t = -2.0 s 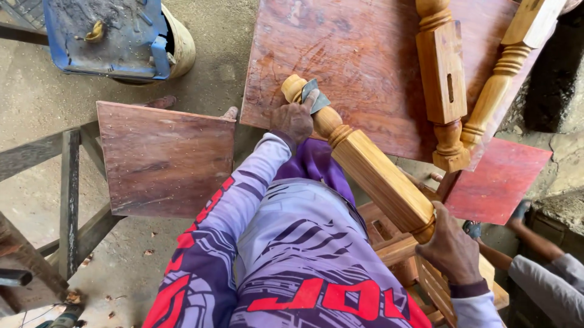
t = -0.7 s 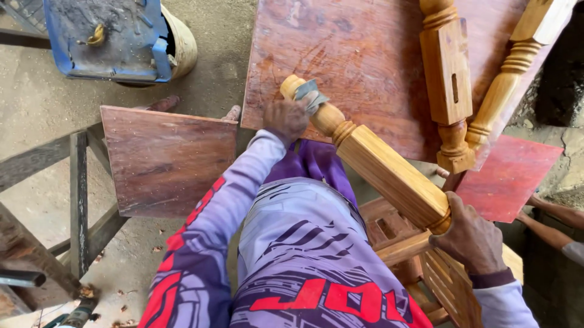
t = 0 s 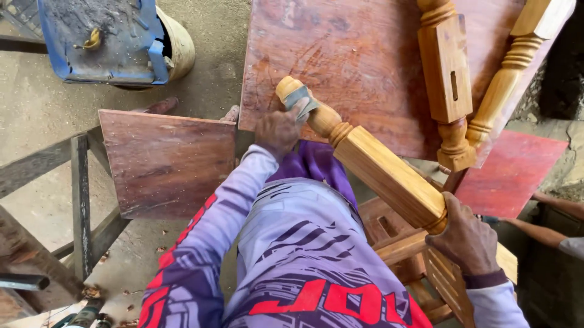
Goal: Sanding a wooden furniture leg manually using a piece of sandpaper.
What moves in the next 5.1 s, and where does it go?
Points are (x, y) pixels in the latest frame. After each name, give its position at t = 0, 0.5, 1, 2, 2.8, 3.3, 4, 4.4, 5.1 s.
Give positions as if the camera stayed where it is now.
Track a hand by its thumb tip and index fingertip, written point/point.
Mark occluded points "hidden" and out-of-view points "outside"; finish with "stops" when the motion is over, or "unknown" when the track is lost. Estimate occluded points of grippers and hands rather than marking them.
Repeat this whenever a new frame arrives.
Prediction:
turned wooden furniture leg: (389, 177) (387, 175) (387, 179) (392, 174) (392, 171) (398, 169) (401, 162) (399, 170) (394, 169)
folded piece of grey sandpaper: (301, 102) (309, 89) (306, 108) (309, 97) (313, 87) (312, 92) (315, 84) (313, 95) (316, 86)
left hand: (306, 113)/(303, 100) (309, 99)/(308, 87) (299, 119)/(305, 102) (297, 108)/(307, 91) (303, 102)/(313, 86) (304, 100)/(317, 81) (303, 101)/(315, 81) (311, 95)/(323, 76) (306, 106)/(318, 85)
right hand: (428, 236)/(446, 193) (425, 237)/(443, 192) (427, 238)/(445, 191) (433, 234)/(447, 185) (433, 235)/(438, 190) (440, 230)/(441, 188) (442, 229)/(438, 204) (439, 234)/(433, 212) (438, 235)/(426, 218)

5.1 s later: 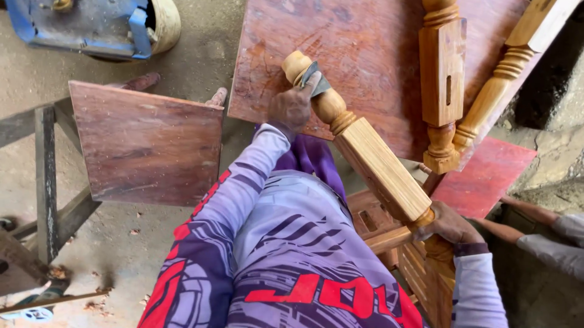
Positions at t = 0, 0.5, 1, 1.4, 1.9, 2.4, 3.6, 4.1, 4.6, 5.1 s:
folded piece of grey sandpaper: (315, 79) (320, 78) (312, 90) (320, 76) (315, 73) (308, 85) (312, 83) (327, 86) (330, 99) (312, 79)
left hand: (302, 99)/(317, 79) (308, 94)/(320, 73) (318, 98)/(314, 82) (321, 90)/(320, 77) (303, 89)/(316, 72) (298, 94)/(315, 71) (303, 91)/(321, 71) (315, 104)/(323, 81) (315, 113)/(321, 91) (307, 102)/(315, 93)
right hand: (419, 237)/(408, 220) (412, 225)/(404, 201) (409, 226)/(418, 196) (413, 233)/(418, 208) (417, 230)/(415, 205) (415, 228)/(414, 205) (417, 230)/(408, 206) (408, 228)/(404, 206) (404, 232)/(407, 209) (404, 231)/(412, 210)

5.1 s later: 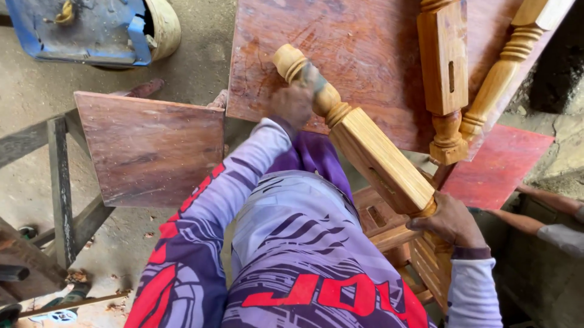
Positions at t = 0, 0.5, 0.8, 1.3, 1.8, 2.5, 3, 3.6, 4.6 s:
left hand: (307, 101)/(316, 91) (310, 98)/(310, 90) (315, 109)/(320, 97) (313, 100)/(321, 81) (297, 97)/(308, 76) (310, 82)/(325, 63) (302, 81)/(317, 63) (296, 92)/(316, 70) (298, 82)/(316, 63)
right hand: (414, 227)/(422, 205) (411, 227)/(416, 198) (416, 226)/(414, 200) (412, 228)/(421, 197) (420, 219)/(424, 194) (418, 225)/(420, 201) (420, 214)/(426, 188) (419, 219)/(422, 192) (412, 218)/(416, 194)

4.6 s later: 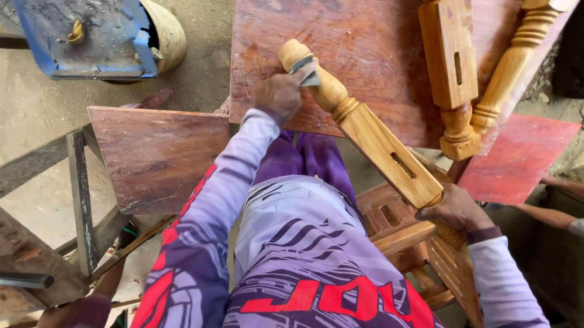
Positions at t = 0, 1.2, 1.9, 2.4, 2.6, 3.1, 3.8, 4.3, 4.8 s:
folded piece of grey sandpaper: (306, 71) (305, 76) (318, 69) (312, 71) (316, 78) (322, 85) (284, 55) (304, 71) (304, 59)
left hand: (296, 82)/(314, 62) (296, 88)/(313, 67) (305, 91)/(319, 65) (314, 96)/(318, 84) (312, 95)/(326, 75) (309, 95)/(321, 69) (291, 50)/(282, 45) (302, 75)/(307, 68) (305, 68)/(306, 60)
right hand: (420, 216)/(424, 191) (427, 219)/(417, 180) (429, 218)/(420, 175) (422, 216)/(415, 172) (423, 218)/(419, 189) (419, 219)/(419, 196) (415, 219)/(407, 193) (410, 219)/(406, 202) (410, 220)/(408, 205)

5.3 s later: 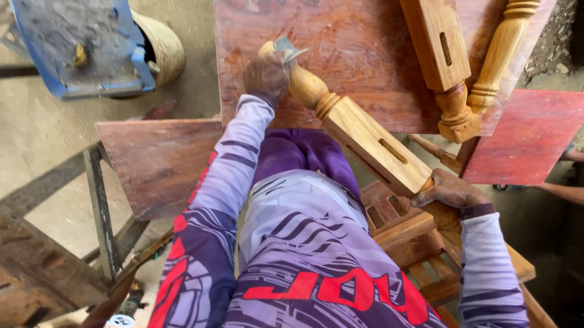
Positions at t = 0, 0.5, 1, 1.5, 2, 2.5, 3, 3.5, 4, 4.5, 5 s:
turned wooden furniture leg: (376, 148) (377, 147) (376, 147) (374, 158) (365, 157) (364, 157) (364, 160) (366, 161) (365, 159) (370, 154) (368, 159)
folded piece of grey sandpaper: (288, 50) (288, 57) (281, 65) (235, 96) (279, 67) (263, 80) (281, 77) (282, 83) (289, 84) (288, 64) (274, 84)
left hand: (288, 56)/(286, 54) (288, 61)/(288, 56) (277, 72)/(279, 68) (231, 104)/(231, 105) (275, 83)/(278, 66) (264, 95)/(264, 78) (274, 88)/(278, 76) (273, 86)/(273, 78) (277, 95)/(283, 81) (277, 88)/(286, 74) (272, 99)/(281, 79)
right hand: (416, 208)/(416, 196) (419, 202)/(423, 187) (419, 201)/(418, 188) (414, 210)/(410, 196) (396, 216)/(404, 189) (398, 220)/(398, 196) (395, 221)/(408, 190) (402, 221)/(406, 196) (398, 223)/(404, 198) (404, 217)/(404, 196) (402, 219)/(404, 195)

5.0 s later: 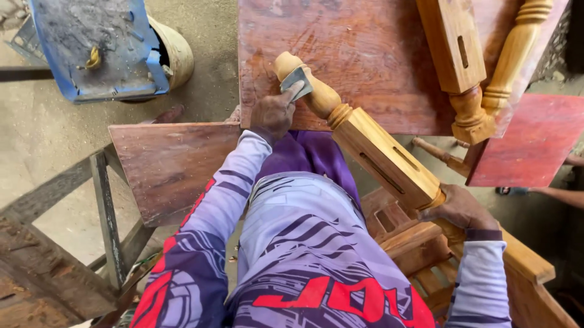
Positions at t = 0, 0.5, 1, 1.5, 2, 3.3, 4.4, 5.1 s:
turned wooden furniture leg: (386, 159) (385, 156) (384, 158) (394, 149) (388, 147) (383, 160) (391, 167) (392, 162)
folded piece of grey sandpaper: (297, 84) (301, 66) (303, 62) (301, 68) (326, 61) (333, 88) (321, 85) (324, 67)
left hand: (294, 99)/(303, 78) (299, 85)/(308, 67) (299, 83)/(308, 62) (300, 83)/(308, 61) (317, 71)/(320, 58) (314, 94)/(322, 86) (316, 101)/(329, 82) (319, 84)/(323, 69)
right hand: (424, 218)/(423, 194) (423, 217)/(424, 190) (425, 219)/(422, 196) (434, 210)/(428, 190) (423, 212)/(427, 194) (412, 226)/(408, 194) (424, 222)/(424, 205) (428, 220)/(423, 205)

